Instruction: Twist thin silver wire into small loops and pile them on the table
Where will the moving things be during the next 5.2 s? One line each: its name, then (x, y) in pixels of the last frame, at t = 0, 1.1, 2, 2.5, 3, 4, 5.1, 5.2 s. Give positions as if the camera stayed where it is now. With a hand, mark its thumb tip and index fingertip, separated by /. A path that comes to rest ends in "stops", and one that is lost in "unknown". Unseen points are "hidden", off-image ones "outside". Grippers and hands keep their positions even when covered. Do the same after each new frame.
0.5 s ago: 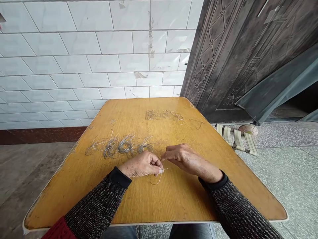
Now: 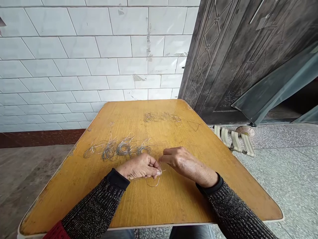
thin silver wire piece: (155, 178) (155, 168) (156, 165) (157, 160) (153, 153) (156, 157) (159, 172) (159, 171)
left hand: (162, 173)/(160, 176) (160, 164)/(157, 166) (161, 160)/(156, 163) (159, 156)/(156, 160) (154, 147)/(155, 150) (158, 155)/(156, 160) (162, 168)/(161, 173) (162, 167)/(160, 173)
right hand: (163, 162)/(166, 168) (160, 150)/(164, 155) (163, 142)/(160, 148) (159, 141)/(159, 146) (154, 149)/(160, 153) (162, 146)/(161, 140) (165, 160)/(165, 161) (165, 160)/(164, 161)

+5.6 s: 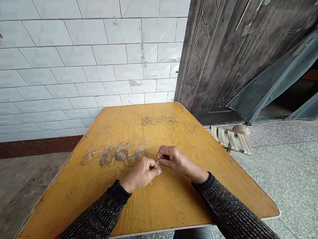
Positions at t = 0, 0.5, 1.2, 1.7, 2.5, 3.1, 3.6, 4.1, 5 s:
thin silver wire piece: (156, 175) (157, 175) (157, 169) (158, 168) (152, 156) (151, 152) (150, 151) (147, 147) (154, 150)
left hand: (159, 171)/(159, 177) (161, 170)/(153, 175) (160, 165)/(157, 171) (160, 164)/(158, 169) (152, 152)/(154, 151) (151, 152)/(149, 149) (150, 152)/(149, 149) (149, 153)/(148, 151) (154, 157)/(155, 157)
right hand: (160, 160)/(161, 164) (158, 160)/(156, 164) (158, 150)/(161, 156) (159, 146)/(159, 150) (152, 156)/(159, 157) (154, 153)/(159, 157) (152, 157)/(155, 166) (151, 159)/(156, 165) (154, 153)/(157, 157)

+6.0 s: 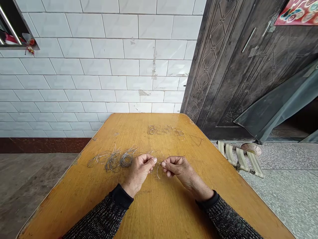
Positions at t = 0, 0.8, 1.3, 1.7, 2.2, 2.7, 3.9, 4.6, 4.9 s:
thin silver wire piece: (158, 166) (165, 172) (166, 172) (166, 168) (165, 165) (166, 162) (162, 167) (156, 162) (155, 161)
left hand: (157, 159)/(154, 166) (158, 160)/(157, 160) (158, 160)/(156, 158) (166, 167)/(164, 169) (170, 173)/(172, 178) (168, 172)/(170, 178) (158, 157)/(159, 162) (151, 152)/(153, 155) (152, 153)/(154, 156)

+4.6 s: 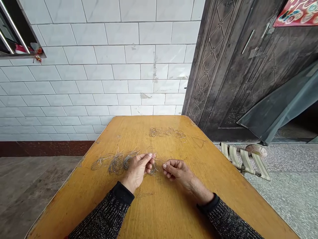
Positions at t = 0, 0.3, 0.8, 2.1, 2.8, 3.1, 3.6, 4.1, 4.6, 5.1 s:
thin silver wire piece: (158, 164) (158, 164) (159, 167) (166, 175) (161, 167) (158, 166) (159, 161) (151, 133) hidden hidden
left hand: (153, 154)/(155, 158) (155, 155)/(156, 158) (159, 162)/(156, 166) (168, 168)/(163, 176) (159, 161)/(156, 167) (157, 159)/(153, 163) (156, 157)/(154, 158) (167, 178)/(172, 180) (164, 179)/(168, 180) (160, 171)/(166, 175)
right hand: (163, 164)/(166, 172) (162, 163)/(164, 171) (163, 161)/(165, 168) (167, 158)/(170, 165) (165, 159)/(167, 165) (158, 166)/(163, 172) (162, 161)/(164, 167) (152, 132)/(154, 135) unknown

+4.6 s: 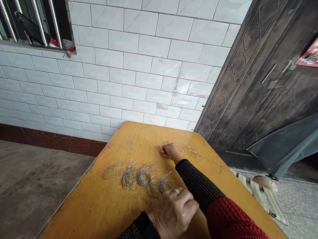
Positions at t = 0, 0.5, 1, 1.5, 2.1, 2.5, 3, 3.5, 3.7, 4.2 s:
thin silver wire piece: hidden hidden hidden hidden (169, 188) (174, 183) (178, 173) (179, 170) (180, 169) (185, 169)
left hand: (190, 206)/(194, 209) (188, 197)/(193, 202) (162, 165)/(162, 163) (165, 168)/(167, 167) (164, 167)/(166, 167) (164, 167)/(167, 167) (165, 166)/(167, 165) (186, 188)/(175, 190) (185, 188)/(178, 189) (180, 185)/(175, 190)

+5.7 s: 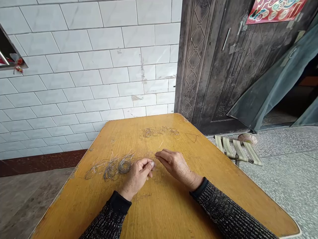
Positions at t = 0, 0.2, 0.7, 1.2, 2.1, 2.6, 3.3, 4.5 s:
thin silver wire piece: (157, 155) (160, 156) (162, 156) (160, 151) (155, 150) (157, 150) (163, 161) (160, 157)
left hand: (154, 162)/(154, 170) (151, 159)/(154, 164) (160, 159)/(159, 161) (155, 154)/(153, 154) (149, 153)/(149, 153) (153, 154)/(153, 152) (156, 160)/(157, 156) (152, 156)/(151, 159)
right hand: (158, 156)/(155, 158) (163, 151)/(160, 152) (165, 152)/(161, 151) (163, 148)/(162, 148) (155, 156)/(154, 159) (157, 155)/(156, 159) (158, 158)/(157, 158) (154, 156)/(156, 161)

